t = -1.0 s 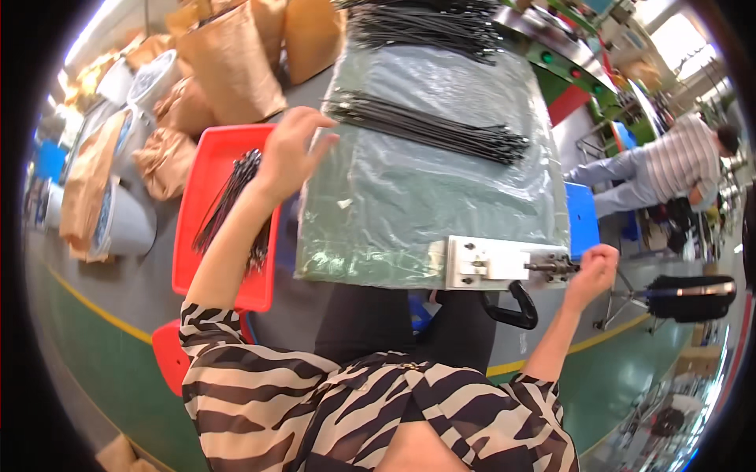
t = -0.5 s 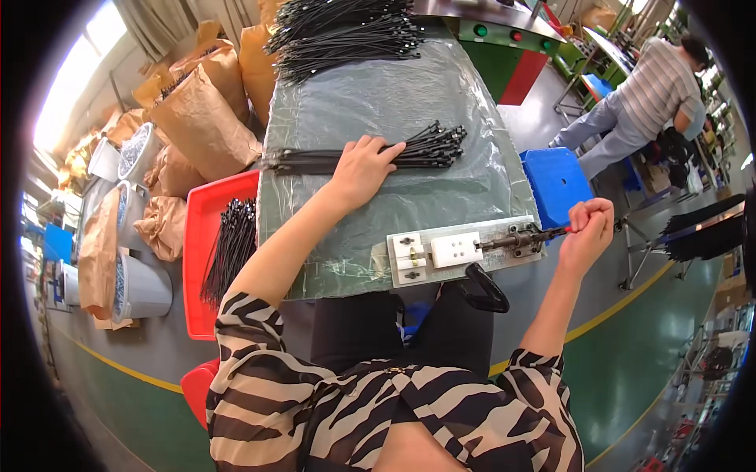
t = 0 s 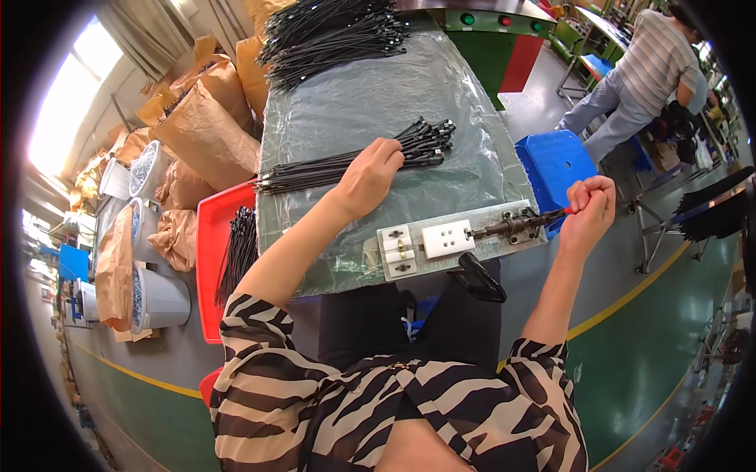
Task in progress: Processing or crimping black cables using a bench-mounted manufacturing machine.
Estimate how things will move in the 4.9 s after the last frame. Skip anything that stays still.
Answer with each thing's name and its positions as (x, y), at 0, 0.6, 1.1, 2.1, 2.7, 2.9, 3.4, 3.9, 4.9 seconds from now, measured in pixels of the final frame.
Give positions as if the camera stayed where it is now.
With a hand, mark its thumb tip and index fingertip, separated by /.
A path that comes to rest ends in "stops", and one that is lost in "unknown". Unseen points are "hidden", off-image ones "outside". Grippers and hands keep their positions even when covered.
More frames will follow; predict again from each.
black cable with end fitting: hidden (335, 257) (334, 261) (336, 254) (333, 232) (345, 228) stops
red-handled toggle clamp lever: (565, 211) (550, 225) (546, 227) (525, 228) (550, 211) (551, 208) (559, 216) (553, 221) (532, 229)
left hand: (397, 168)/(402, 160) (365, 259)/(389, 248) (363, 268)/(390, 256) (367, 262)/(401, 253) (361, 226)/(384, 215) (384, 200)/(395, 189) (389, 169)/(386, 164) (373, 253)/(399, 244) (364, 264)/(394, 257)
right hand: (593, 185)/(590, 188) (575, 201)/(571, 200) (573, 205)/(568, 203) (544, 202)/(536, 199) (579, 187)/(575, 185) (579, 185)/(575, 182) (586, 192)/(582, 190) (579, 197)/(574, 195) (551, 204)/(543, 201)

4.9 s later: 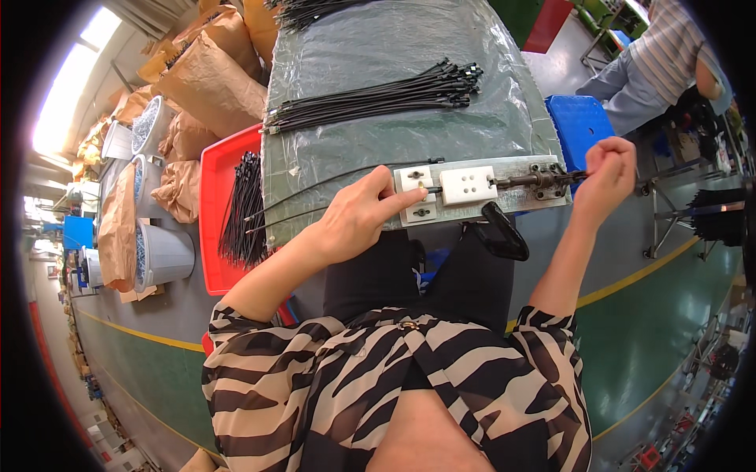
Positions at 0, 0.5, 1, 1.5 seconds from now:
black cable with end fitting: (340, 205) (334, 186) (352, 125) (361, 145)
red-handled toggle clamp lever: (586, 175) (551, 160) (609, 140) (619, 159)
left hand: (383, 203)/(422, 194) (382, 192)/(416, 179) (395, 118)/(415, 103) (434, 85)/(437, 78)
right hand: (607, 149)/(600, 144) (558, 143)/(547, 142) (637, 121)/(638, 119) (647, 139)/(650, 136)

